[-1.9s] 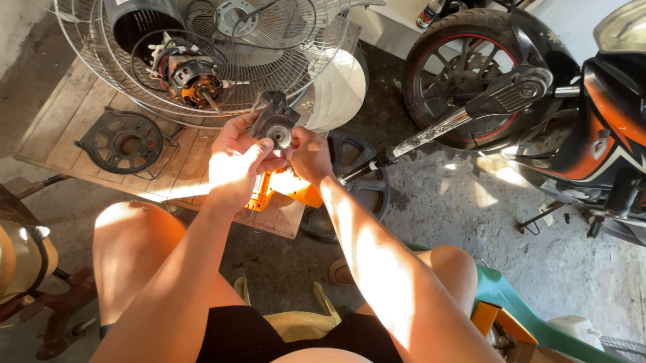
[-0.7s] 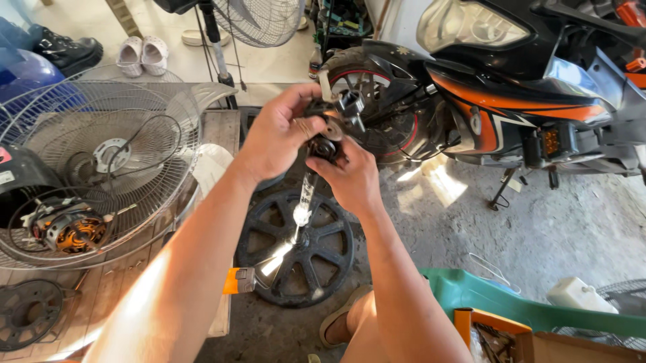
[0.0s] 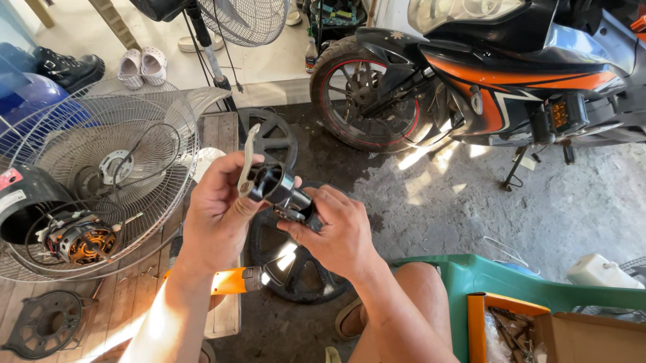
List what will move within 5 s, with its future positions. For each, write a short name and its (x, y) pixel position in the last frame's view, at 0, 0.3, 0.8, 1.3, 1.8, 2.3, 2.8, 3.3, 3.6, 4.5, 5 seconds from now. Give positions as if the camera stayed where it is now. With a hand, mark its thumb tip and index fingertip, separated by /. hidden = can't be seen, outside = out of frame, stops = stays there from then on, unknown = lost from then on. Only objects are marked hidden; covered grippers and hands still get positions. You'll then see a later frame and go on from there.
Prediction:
fan stand with chrome pole and round black base: (295, 242) (310, 251) (305, 255) (309, 237) (313, 227) (307, 223) (306, 213) (303, 230) (299, 246) (300, 252) (273, 263)
black fan neck joint with pale link arm: (275, 188) (275, 203) (281, 219) (311, 192) (303, 173) (315, 143) (323, 135) (322, 176) (393, 152) (450, 327) (378, 270)
left hand: (258, 200)/(260, 163) (263, 213)/(265, 179) (273, 220)/(276, 194) (292, 197)/(299, 167) (291, 177)/(291, 152) (308, 161)/(304, 122) (329, 172)/(325, 141) (314, 211)/(315, 168) (300, 243)/(284, 195) (346, 314)/(356, 263) (348, 292)/(352, 242)
right hand: (284, 227)/(300, 197) (285, 241)/(304, 209) (294, 249)/(313, 219) (299, 223)/(313, 198) (310, 218)/(317, 179) (308, 159)/(331, 138) (316, 148)/(340, 126) (325, 183)/(348, 160) (418, 182)/(426, 132) outside/(472, 301) (376, 274)/(399, 253)

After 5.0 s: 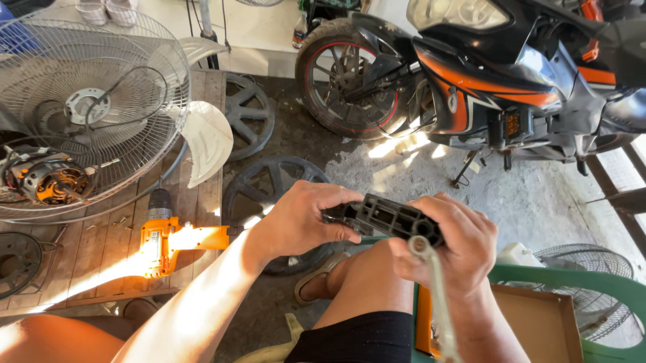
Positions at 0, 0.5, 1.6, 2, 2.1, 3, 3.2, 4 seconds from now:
fan stand with chrome pole and round black base: (288, 212) (264, 216) (274, 185) (278, 186) (278, 200) (295, 178) stops
black fan neck joint with pale link arm: (396, 220) (358, 149) (330, 106) (334, 93) (339, 91) (339, 81) (335, 77) (332, 79)
small metal bolt: hidden hidden hidden hidden hidden (344, 116) (336, 100) (335, 100)
left hand: (355, 244)/(364, 199) (343, 191)/(335, 164) (327, 132)/(326, 108) (336, 124)/(321, 66) (340, 119)/(324, 61) (339, 115)/(328, 56) (340, 111)/(324, 55) (335, 111)/(319, 54)
right hand: (394, 223)/(415, 206) (346, 152)/(367, 129) (332, 107)/(338, 94) (338, 94)/(347, 76) (345, 89)/(352, 68) (350, 105)/(350, 106) (344, 106)/(342, 97) (332, 108)/(338, 99)

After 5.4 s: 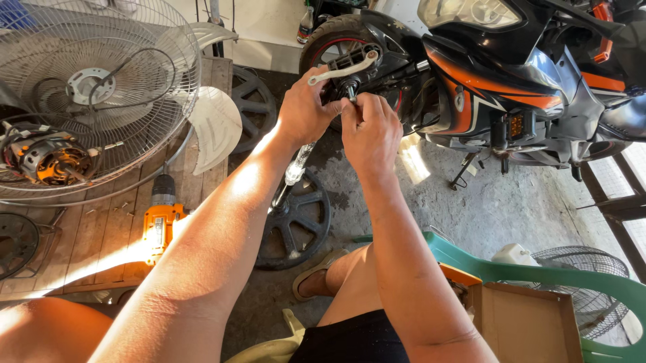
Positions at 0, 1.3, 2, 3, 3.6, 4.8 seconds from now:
orange cordless drill: (161, 226) (264, 259) (407, 197) (376, 207) (403, 200) (383, 185)
left hand: (349, 105)/(336, 73) (348, 112)/(339, 78) (346, 113)/(336, 89) (343, 111)/(332, 89) (341, 111)/(331, 90) (341, 113)/(330, 80)
right hand: (348, 100)/(358, 108) (254, 249)/(253, 229) (374, 199)/(384, 184) (349, 207)/(376, 183) (372, 203)/(393, 181) (354, 187)/(379, 163)

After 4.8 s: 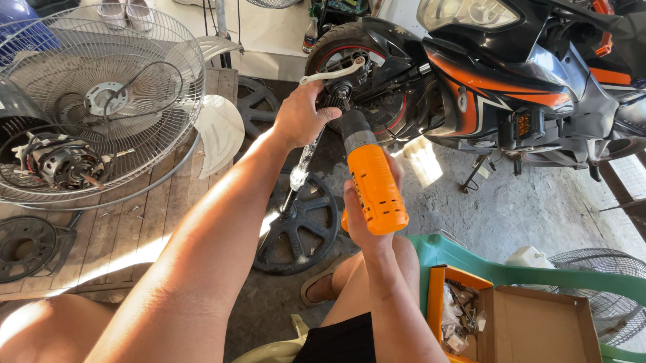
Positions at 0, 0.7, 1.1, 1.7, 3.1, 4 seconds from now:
fan stand with chrome pole and round black base: (299, 174) (297, 172) (297, 171) (293, 178) (301, 178) (312, 265)
black fan neck joint with pale link arm: (338, 83) (336, 81) (339, 79) (328, 89) (336, 88) (359, 107)
orange cordless drill: (372, 182) (366, 179) (376, 179) (367, 201) (258, 246) (258, 246)
left hand: (338, 112)/(326, 81) (336, 110)/(325, 76) (336, 110)/(324, 77) (326, 117)/(319, 89) (334, 120)/(324, 103) (401, 176)/(330, 31)
right hand: (350, 184)/(372, 160) (339, 181)/(348, 171) (350, 179)/(356, 167) (344, 202)/(351, 186) (355, 112)/(367, 95) (444, 68)/(501, 13)

